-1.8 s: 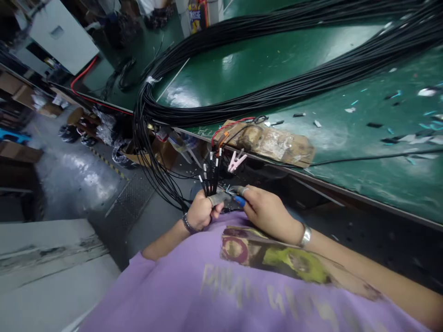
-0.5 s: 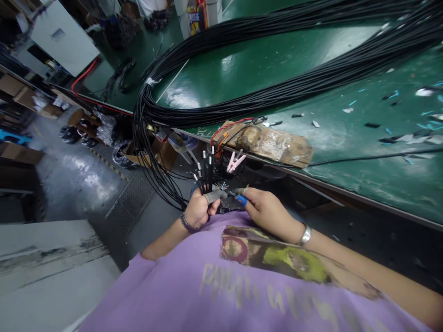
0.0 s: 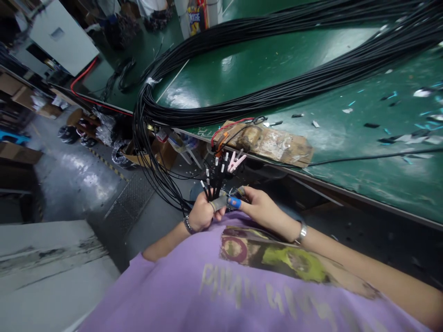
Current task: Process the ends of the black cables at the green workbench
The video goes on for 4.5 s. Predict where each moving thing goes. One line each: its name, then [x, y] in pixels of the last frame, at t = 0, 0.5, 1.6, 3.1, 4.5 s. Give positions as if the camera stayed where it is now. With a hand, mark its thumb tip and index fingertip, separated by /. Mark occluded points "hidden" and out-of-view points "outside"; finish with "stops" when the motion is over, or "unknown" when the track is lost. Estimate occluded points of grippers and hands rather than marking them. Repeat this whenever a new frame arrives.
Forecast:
bunch of black cables with white-labelled ends: [214, 183] [218, 185] [218, 187] [230, 195] [223, 191]
small black snips: [239, 195] [235, 199] [239, 196] [247, 201] [247, 195]
left hand: [231, 196]/[224, 207] [234, 201]/[227, 206] [233, 199]/[224, 209] [245, 213]/[229, 216] [242, 206]/[227, 210]
right hand: [227, 200]/[235, 202] [245, 196]/[239, 199] [230, 199]/[239, 205] [238, 209]/[245, 211] [241, 196]/[241, 198]

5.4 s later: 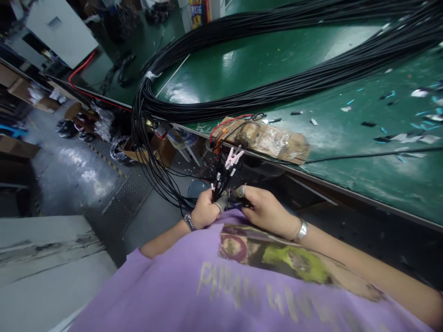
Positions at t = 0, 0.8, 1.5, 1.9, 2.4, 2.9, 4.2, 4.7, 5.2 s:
bunch of black cables with white-labelled ends: [219, 185] [224, 189] [216, 186] [219, 188] [211, 187] [219, 187] [224, 201] [222, 188] [218, 190]
small black snips: [239, 201] [240, 196] [233, 200] [238, 196] [253, 189] [231, 203] hidden [241, 192] [240, 196]
left hand: [237, 198]/[224, 202] [239, 205]/[226, 208] [232, 201]/[218, 208] [233, 205]/[218, 209] [227, 203]/[212, 210] [232, 203]/[220, 206] [240, 222]/[227, 220] [236, 203]/[222, 208] [233, 206]/[217, 213]
right hand: [245, 206]/[237, 205] [226, 201]/[238, 206] [237, 204]/[233, 204] [228, 203]/[239, 203] [244, 189]/[248, 191] [238, 201]/[234, 205] unknown

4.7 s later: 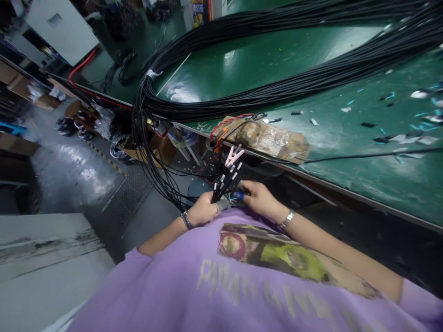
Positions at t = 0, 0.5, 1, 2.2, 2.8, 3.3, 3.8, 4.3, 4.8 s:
bunch of black cables with white-labelled ends: [222, 187] [218, 190] [217, 189] [219, 188] [212, 188] [218, 188] [223, 187] [227, 192] [222, 187]
small black snips: [240, 191] [240, 195] [241, 191] [245, 190] [263, 182] [238, 195] [241, 202] [247, 214] [246, 210]
right hand: [237, 193]/[242, 196] [227, 204]/[231, 196] [226, 200]/[232, 198] [232, 195]/[237, 194] [246, 186]/[252, 193] [236, 198]/[231, 198] [250, 205]/[240, 202] [253, 210]/[247, 214] [254, 207]/[243, 210]

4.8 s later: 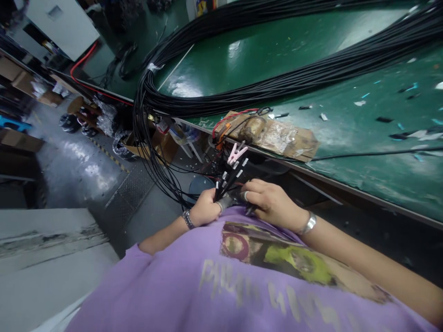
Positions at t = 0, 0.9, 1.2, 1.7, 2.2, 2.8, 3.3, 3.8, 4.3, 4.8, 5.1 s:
small black snips: [248, 208] [249, 192] [245, 200] [246, 191] [251, 191] [246, 208] [251, 189] [245, 196] [246, 197] [255, 190] [250, 191]
left hand: [235, 203]/[224, 205] [246, 202]/[230, 205] [241, 196]/[228, 202] [241, 198]/[226, 202] [240, 199]/[227, 204] [236, 204]/[229, 206] [237, 200]/[231, 203] [235, 196]/[230, 198] [235, 203]/[232, 204] [237, 197]/[225, 202] [235, 199]/[224, 203]
right hand: [257, 205]/[245, 209] [247, 197]/[249, 201] [247, 203]/[248, 205] [235, 192]/[243, 195] [235, 198]/[242, 205] [252, 196]/[245, 199] [245, 195]/[248, 198] [252, 199]/[243, 195] [251, 202]/[244, 201] [241, 195]/[244, 204] [235, 199]/[243, 203]

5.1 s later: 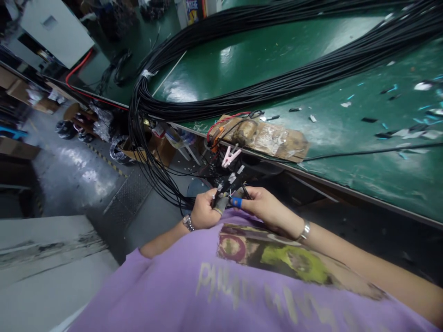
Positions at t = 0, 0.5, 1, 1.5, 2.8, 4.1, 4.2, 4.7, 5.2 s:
small black snips: [246, 193] [244, 197] [237, 196] [237, 196] [246, 194] [239, 203] [244, 195] [244, 191] [266, 179]
left hand: [231, 200]/[221, 205] [231, 202]/[225, 205] [232, 197]/[224, 198] [227, 198]/[224, 202] [240, 203]/[231, 206] [232, 205]/[225, 207] [237, 207]/[226, 208] stops
right hand: [231, 201]/[239, 205] [247, 199]/[244, 200] [242, 201]/[237, 202] [240, 201]/[239, 207] [236, 195]/[239, 198] [239, 201]/[238, 202] [234, 200]/[241, 204] [233, 196]/[240, 201] [242, 181]/[252, 190]

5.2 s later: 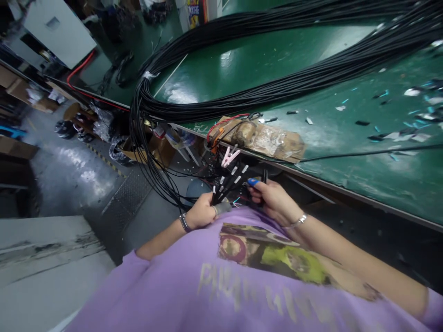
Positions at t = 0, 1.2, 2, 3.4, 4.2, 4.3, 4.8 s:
bunch of black cables with white-labelled ends: [222, 189] [219, 190] [224, 198] [220, 194] stops
small black snips: [264, 179] [242, 201] [244, 204] [242, 197] [242, 200] [241, 199] [242, 203]
left hand: [237, 205]/[223, 209] [235, 207]/[223, 211] [239, 212]/[233, 210] stops
right hand: [241, 181]/[251, 190] [240, 204]/[238, 207] [239, 206]/[235, 208] [227, 202]/[234, 206] [232, 206]/[230, 207] [233, 205]/[229, 207] [236, 208]/[234, 210]

